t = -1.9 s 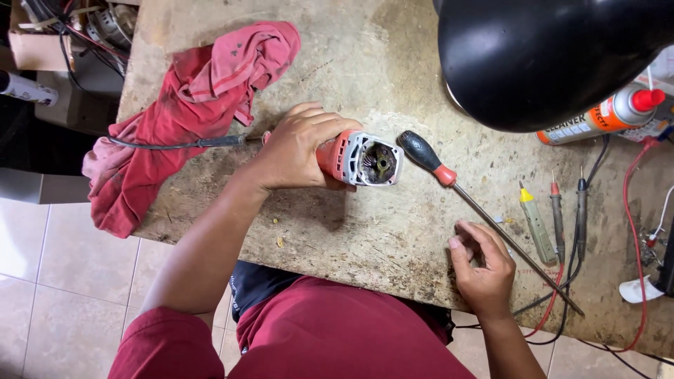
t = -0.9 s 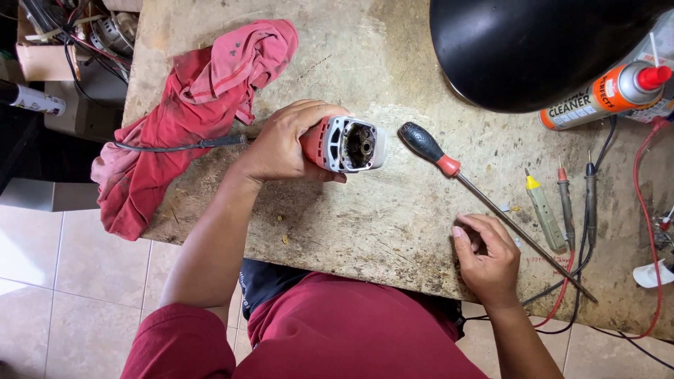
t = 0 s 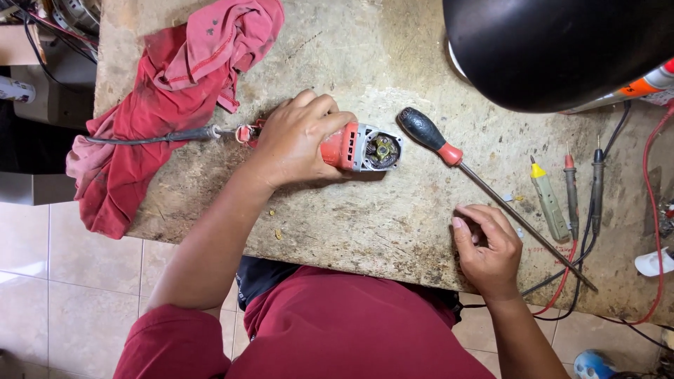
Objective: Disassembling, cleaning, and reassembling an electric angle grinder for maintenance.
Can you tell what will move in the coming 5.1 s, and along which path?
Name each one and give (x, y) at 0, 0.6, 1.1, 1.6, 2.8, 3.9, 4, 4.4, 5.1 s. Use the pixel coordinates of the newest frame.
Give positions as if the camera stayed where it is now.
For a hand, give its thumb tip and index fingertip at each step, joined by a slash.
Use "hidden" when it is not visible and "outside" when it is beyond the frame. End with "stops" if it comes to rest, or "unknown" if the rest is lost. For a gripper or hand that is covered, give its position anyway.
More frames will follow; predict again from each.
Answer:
orange contact cleaner spray can: (627, 92) (627, 92) (634, 75) (507, 212) (400, 205) (600, 97) (602, 97) (594, 100) (594, 100)
left hand: (334, 176)/(348, 122) (340, 177)/(346, 120) (348, 177)/(351, 115) (347, 179)/(353, 118) (338, 173)/(350, 119) (349, 177)/(352, 115) (346, 177)/(348, 108) (254, 179)/(210, 119) (346, 183)/(339, 109)
right hand: (457, 215)/(458, 208) (459, 216)/(465, 204) (591, 80)/outside (517, 203)/(600, 158) (383, 180)/(401, 146) (589, 87)/outside (585, 93)/outside (541, 179)/(603, 160) (463, 234)/(480, 217)

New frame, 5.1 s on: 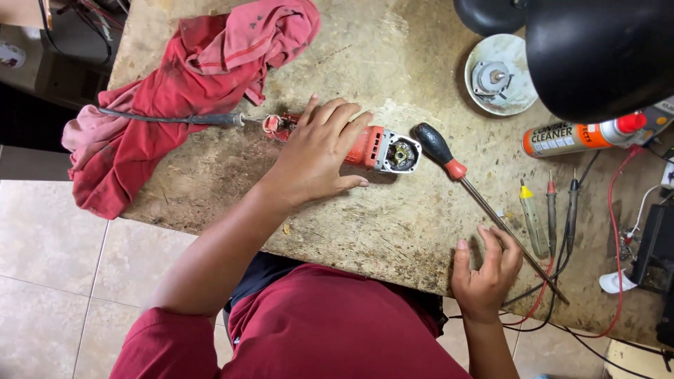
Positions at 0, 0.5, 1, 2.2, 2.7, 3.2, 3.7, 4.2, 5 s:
red angle grinder: (343, 141) (345, 142) (347, 140) (343, 142) (345, 141) (349, 147) (333, 164) (348, 146) (337, 137)
left hand: (364, 184)/(369, 114) (372, 192)/(375, 123) (374, 192)/(375, 123) (369, 193)/(376, 125) (363, 186)/(381, 122) (371, 186)/(376, 126) (351, 218)/(359, 141) (388, 171)/(365, 123) (309, 194)/(279, 136)
right hand: (464, 241)/(481, 227) (460, 241)/(476, 229) (460, 240)/(476, 228) (456, 239)/(472, 227) (455, 238)/(473, 225) (451, 240)/(472, 226) (452, 240)/(470, 225) stops

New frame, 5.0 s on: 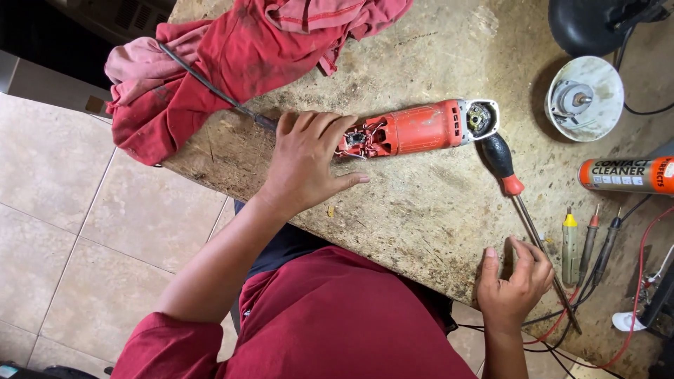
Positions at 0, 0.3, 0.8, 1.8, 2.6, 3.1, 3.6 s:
red angle grinder: (415, 130) (415, 130) (424, 128) (421, 147) (421, 144) (421, 139) (420, 135)
left hand: (369, 182)/(353, 116) (390, 178)/(388, 109) (438, 160)/(430, 114) (429, 164)/(444, 109) (383, 152)/(381, 124) (384, 144)/(381, 115) (386, 142)/(381, 112)
right hand: (493, 250)/(512, 239) (493, 250)/(512, 239) (510, 248)/(536, 238) (491, 182)/(520, 165) (497, 171)/(516, 157) stops

